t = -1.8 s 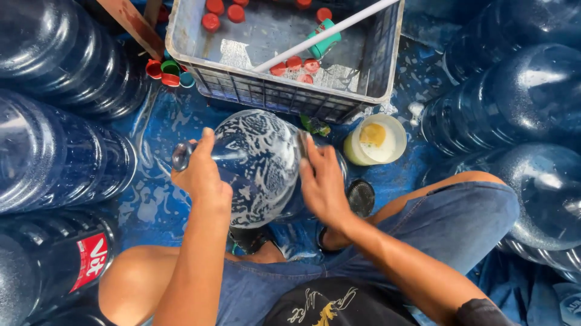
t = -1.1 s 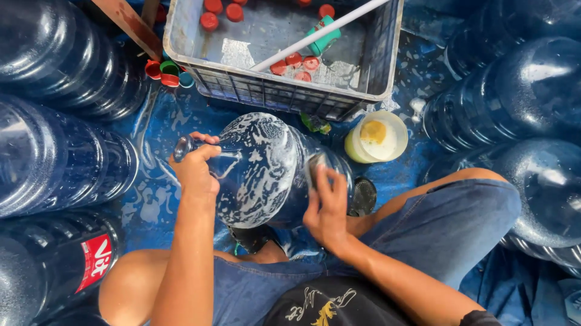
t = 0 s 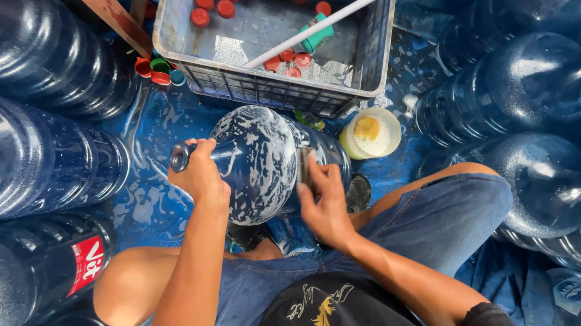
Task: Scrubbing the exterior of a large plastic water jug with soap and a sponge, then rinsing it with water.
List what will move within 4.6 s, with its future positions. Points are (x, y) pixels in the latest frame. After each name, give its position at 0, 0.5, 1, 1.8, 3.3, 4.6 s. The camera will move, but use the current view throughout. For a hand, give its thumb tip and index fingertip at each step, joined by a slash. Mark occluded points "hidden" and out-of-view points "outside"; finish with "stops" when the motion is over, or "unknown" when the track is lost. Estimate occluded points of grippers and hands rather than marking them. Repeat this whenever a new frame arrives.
large soapy blue water jug: (265, 166) (273, 158) (264, 170) (255, 167) (258, 168) (244, 168)
small gray scrubbing sponge: (305, 166) (329, 155) (307, 158) (297, 174) (297, 152) (344, 130)
left hand: (211, 137)/(195, 140) (244, 152)/(224, 144) (224, 155)/(202, 144) (209, 147)/(190, 149) (212, 147)/(192, 148) (189, 122)/(169, 129)
right hand: (299, 189)/(307, 158) (328, 171)/(336, 144) (306, 180)/(311, 147) (291, 197)/(295, 165) (298, 172)/(299, 138) (354, 140)/(349, 130)

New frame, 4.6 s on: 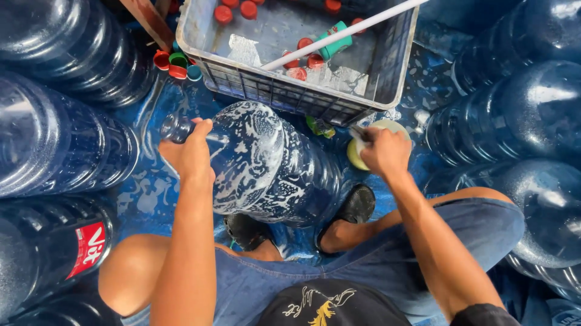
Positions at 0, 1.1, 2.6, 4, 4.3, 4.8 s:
large soapy blue water jug: (257, 165) (254, 171) (266, 168) (260, 178) (263, 177) (267, 169)
small gray scrubbing sponge: (360, 135) (302, 159) (310, 185) (310, 177) (315, 168) (303, 189)
left hand: (208, 114)/(187, 120) (211, 126)/(186, 122) (227, 150)/(207, 134) (225, 143)/(205, 133) (223, 141)/(210, 129) (228, 138)/(207, 131)
right hand: (369, 146)/(364, 135) (308, 177)/(304, 150) (316, 207)/(308, 182) (312, 199)/(310, 173) (319, 191)/(317, 160) (295, 206)/(309, 177)

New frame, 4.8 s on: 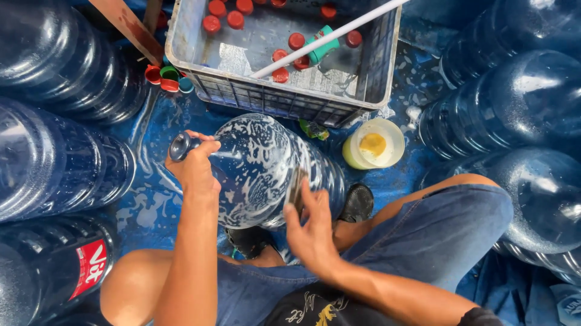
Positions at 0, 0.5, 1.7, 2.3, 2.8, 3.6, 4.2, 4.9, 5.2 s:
small gray scrubbing sponge: (296, 190) (304, 170) (300, 190) (303, 150) (312, 161) (311, 165) (290, 204) (300, 171) (301, 153)
left hand: (220, 144)/(198, 138) (221, 149)/(196, 142) (219, 141)/(199, 137) (229, 145)/(208, 138) (223, 152)/(199, 140) (236, 160)/(215, 147) (209, 139)/(188, 133) (212, 142)/(190, 134) (227, 150)/(204, 140)
right hand: (289, 208)/(302, 178) (304, 191)/(302, 164) (302, 213)/(299, 184) (305, 163)/(310, 141) (310, 182)/(314, 150) (306, 184)/(314, 154) (294, 225)/(289, 192) (303, 193)/(303, 161) (301, 169)/(304, 144)

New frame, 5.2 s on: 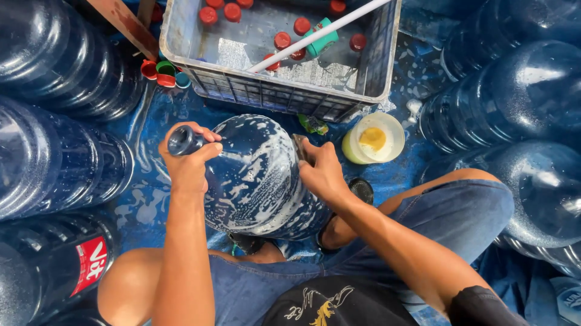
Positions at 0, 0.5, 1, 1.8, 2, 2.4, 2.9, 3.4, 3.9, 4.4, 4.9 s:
large soapy blue water jug: (257, 177) (256, 177) (255, 174) (254, 177) (257, 171) (255, 170) (249, 164) stops
small gray scrubbing sponge: (300, 149) (300, 159) (300, 194) (303, 170) (312, 161) (369, 138) (308, 144) (298, 146) (301, 178) (300, 187) (313, 149)
left hand: (226, 146)/(202, 136) (225, 144)/(203, 134) (211, 146)/(195, 131) (222, 148)/(199, 135) (223, 152)/(201, 138) (226, 169)/(208, 125) (199, 125)/(178, 120) (192, 133)/(170, 134) (188, 130)/(163, 128) (193, 133)/(167, 128) (206, 153)/(182, 136)
right hand: (301, 165)/(303, 140) (303, 181)/(307, 151) (309, 217)/(300, 186) (312, 192)/(305, 160) (326, 178)/(312, 156) (368, 143)/(373, 139) (318, 158)/(312, 137) (295, 166)/(300, 137) (308, 197)/(301, 171) (308, 206)/(301, 179) (320, 166)/(316, 140)

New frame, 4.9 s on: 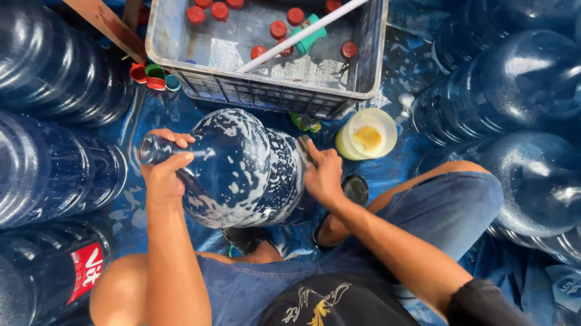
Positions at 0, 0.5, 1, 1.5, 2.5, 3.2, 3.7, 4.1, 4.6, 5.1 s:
large soapy blue water jug: (238, 170) (230, 167) (229, 174) (228, 174) (229, 176) (223, 179) (227, 177) (227, 177) (241, 163) (235, 167)
small gray scrubbing sponge: (305, 149) (296, 160) (285, 198) (290, 177) (294, 163) (288, 183) (285, 198) (293, 180) (285, 165) (274, 185)
left hand: (196, 159)/(171, 142) (184, 138)/(157, 133) (173, 137)/(143, 137) (183, 149)/(157, 137) (189, 149)/(164, 135) (177, 139)/(141, 136) (179, 147)/(154, 138) (189, 144)/(164, 134) (199, 147)/(171, 137) (170, 127)/(144, 132)
right hand: (312, 166)/(307, 140) (299, 179)/(296, 152) (299, 213)/(283, 192) (306, 192)/(289, 171) (301, 184)/(294, 157) (296, 202)/(288, 175) (295, 219)/(285, 192) (299, 203)/(292, 174) (285, 185)/(288, 153) (287, 207)/(272, 181)

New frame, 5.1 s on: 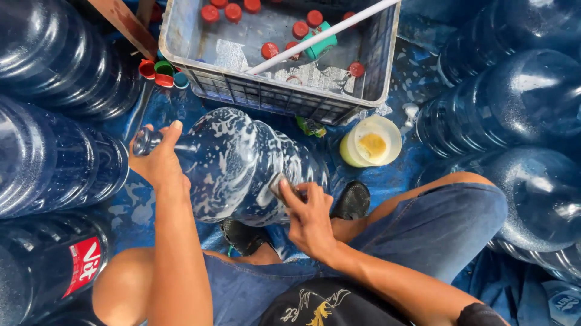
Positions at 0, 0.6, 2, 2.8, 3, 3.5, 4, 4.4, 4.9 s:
large soapy blue water jug: (240, 167) (235, 174) (247, 165) (245, 169) (245, 177) (247, 176) (238, 185) (237, 183) (248, 188)
small gray scrubbing sponge: (279, 187) (279, 150) (305, 145) (297, 195) (304, 152) (300, 154) (297, 173) (296, 166) (295, 158)
left hand: (178, 124)/(152, 127) (191, 141)/(168, 135) (204, 158)/(178, 144) (189, 141)/(166, 141) (200, 145)/(177, 140) (195, 139)/(177, 132) (189, 141)/(167, 135) (192, 150)/(170, 141) (209, 151)/(187, 141)
right hand: (290, 208)/(277, 182) (291, 169)/(279, 141) (307, 166)/(304, 138) (305, 217)/(291, 190) (310, 170)/(305, 144) (304, 172)/(299, 146) (299, 192)/(293, 164) (301, 184)/(295, 155) (298, 169)/(294, 150)

